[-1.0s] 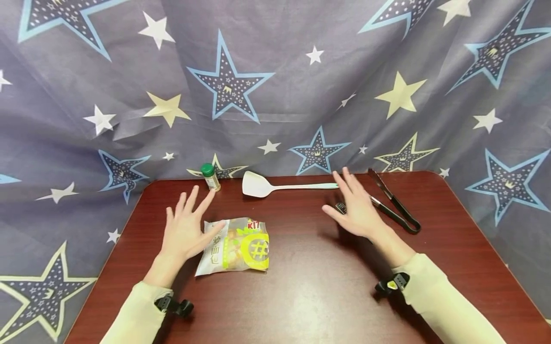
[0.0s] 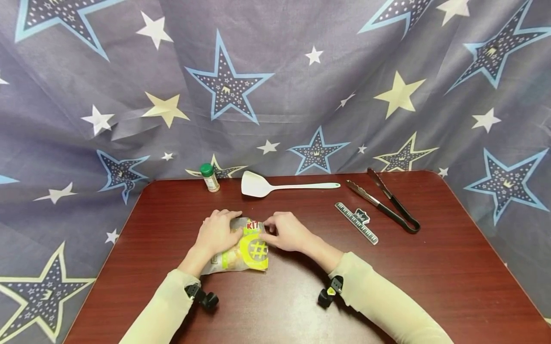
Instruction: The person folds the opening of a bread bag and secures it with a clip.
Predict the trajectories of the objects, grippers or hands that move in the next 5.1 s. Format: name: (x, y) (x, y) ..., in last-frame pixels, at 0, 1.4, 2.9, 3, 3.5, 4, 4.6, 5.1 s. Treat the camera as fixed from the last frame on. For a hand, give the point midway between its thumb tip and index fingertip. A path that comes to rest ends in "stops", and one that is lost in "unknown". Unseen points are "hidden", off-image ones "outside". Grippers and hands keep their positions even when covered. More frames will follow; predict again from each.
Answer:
right hand: (256, 233) (253, 233) (241, 228) (244, 230) (254, 234) (255, 232) (276, 204) (327, 181)

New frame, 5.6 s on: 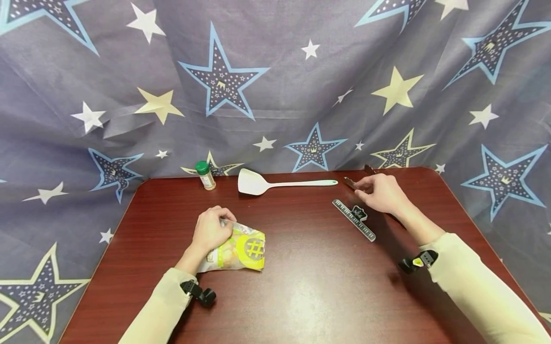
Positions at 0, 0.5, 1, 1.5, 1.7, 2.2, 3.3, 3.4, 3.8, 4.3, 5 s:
piano-key patterned bag clip: (356, 220) (356, 220) (355, 219) (355, 219) (353, 214) (341, 203) (294, 224) (291, 227) (283, 232) (277, 236) (271, 238)
right hand: (349, 188) (357, 199) (354, 211) (354, 214) (350, 207) (334, 197) (287, 213) (284, 215) (277, 220) (271, 224) (266, 228)

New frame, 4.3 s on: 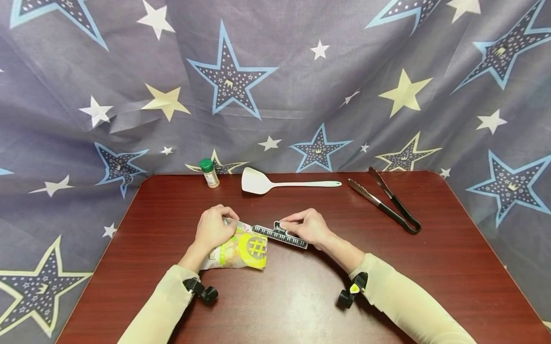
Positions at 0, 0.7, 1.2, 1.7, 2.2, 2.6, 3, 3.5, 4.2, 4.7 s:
piano-key patterned bag clip: (281, 236) (274, 238) (276, 238) (276, 238) (272, 237) (270, 235) (267, 234) (263, 232) (257, 229) (255, 228)
left hand: (231, 221) (232, 219) (227, 223) (231, 241) stops
right hand: (274, 223) (270, 228) (271, 227) (272, 227) (269, 226) (266, 225) (264, 224) (260, 222) (254, 219) (252, 218)

